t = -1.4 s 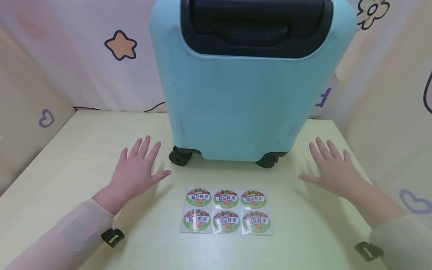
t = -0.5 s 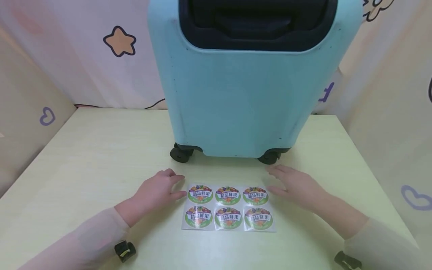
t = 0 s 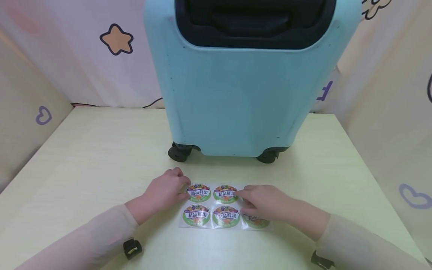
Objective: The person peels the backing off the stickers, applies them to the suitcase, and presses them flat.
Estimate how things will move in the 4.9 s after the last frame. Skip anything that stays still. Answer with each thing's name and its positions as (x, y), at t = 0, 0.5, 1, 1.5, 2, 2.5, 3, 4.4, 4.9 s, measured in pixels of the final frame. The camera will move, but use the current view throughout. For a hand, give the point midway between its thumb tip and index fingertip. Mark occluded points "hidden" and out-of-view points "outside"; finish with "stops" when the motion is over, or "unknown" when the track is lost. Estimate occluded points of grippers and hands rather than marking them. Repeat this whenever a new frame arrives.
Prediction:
white sticker backing sheet: (226, 205) (226, 206) (229, 204) (237, 200) (235, 196) (235, 192) (239, 196) (227, 203) (227, 203)
oval fruit sticker: (198, 193) (198, 193) (203, 188) (211, 183) (210, 182) (213, 185) (214, 181) (223, 171) (214, 168)
oval fruit sticker: (196, 215) (196, 215) (200, 213) (214, 208) (213, 208) (221, 208) (218, 208) (197, 212) (197, 212)
left hand: (193, 187) (196, 183) (196, 183) (204, 182) (209, 180) (211, 183) (207, 182) (191, 177) (220, 171)
right hand: (239, 198) (240, 200) (232, 191) (214, 185) (209, 184) (210, 184) (215, 181) (237, 166) (224, 171)

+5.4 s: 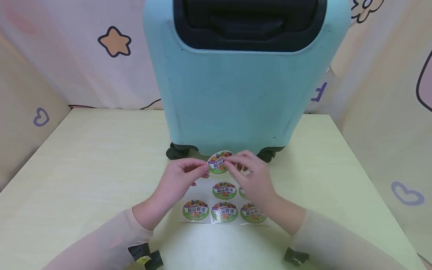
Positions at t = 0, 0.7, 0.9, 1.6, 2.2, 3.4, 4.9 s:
oval fruit sticker: (219, 162) (214, 158) (213, 156) (218, 130) (206, 108) (181, 78) (180, 76)
left hand: (212, 165) (204, 159) (203, 156) (164, 115) (157, 88) (161, 67) (160, 62)
right hand: (225, 161) (231, 157) (230, 156) (235, 132) (226, 112) (202, 84) (201, 82)

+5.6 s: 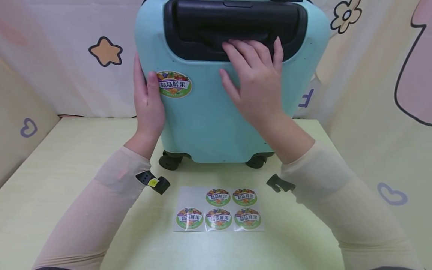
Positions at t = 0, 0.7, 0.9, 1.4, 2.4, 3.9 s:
left hand: (152, 67) (160, 69) (164, 69) (153, 62) (169, 67) (150, 67)

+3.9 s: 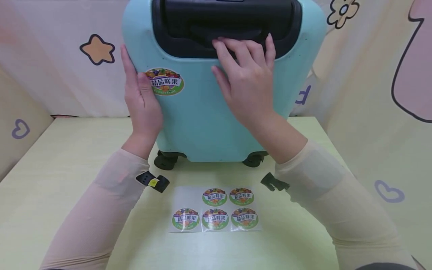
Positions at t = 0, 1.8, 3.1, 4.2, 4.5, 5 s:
oval fruit sticker: (186, 219) (186, 219) (186, 219) (186, 219) (186, 216) (195, 210)
left hand: (141, 64) (152, 67) (152, 74) (169, 200) (178, 204) (191, 210)

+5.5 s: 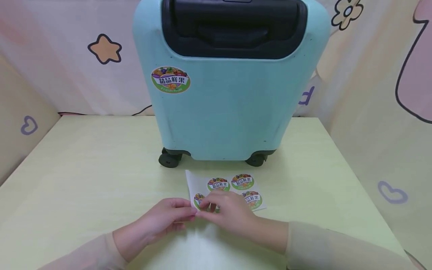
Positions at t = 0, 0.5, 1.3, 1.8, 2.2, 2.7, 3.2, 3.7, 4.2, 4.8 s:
oval fruit sticker: (202, 202) (204, 207) (215, 194) (221, 188) (219, 180) (220, 167) (216, 158) (218, 153) (228, 107) (222, 89)
left hand: (202, 205) (202, 207) (188, 206) (183, 206) (197, 186) (219, 172) (210, 163) (207, 155) (192, 116) (194, 80)
right hand: (203, 207) (206, 206) (227, 187) (232, 182) (229, 176) (219, 178) (232, 155) (234, 152) (246, 112) (241, 95)

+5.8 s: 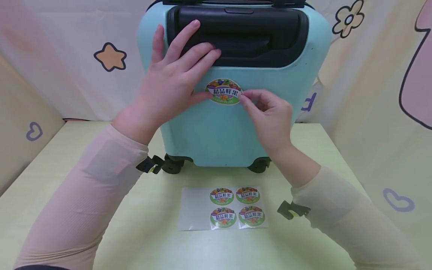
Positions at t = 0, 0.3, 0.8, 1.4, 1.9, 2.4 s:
left hand: (219, 79) (219, 74) (217, 70) (215, 66) (216, 66) unknown
right hand: (241, 98) (241, 98) (211, 120) (231, 115) (205, 118) unknown

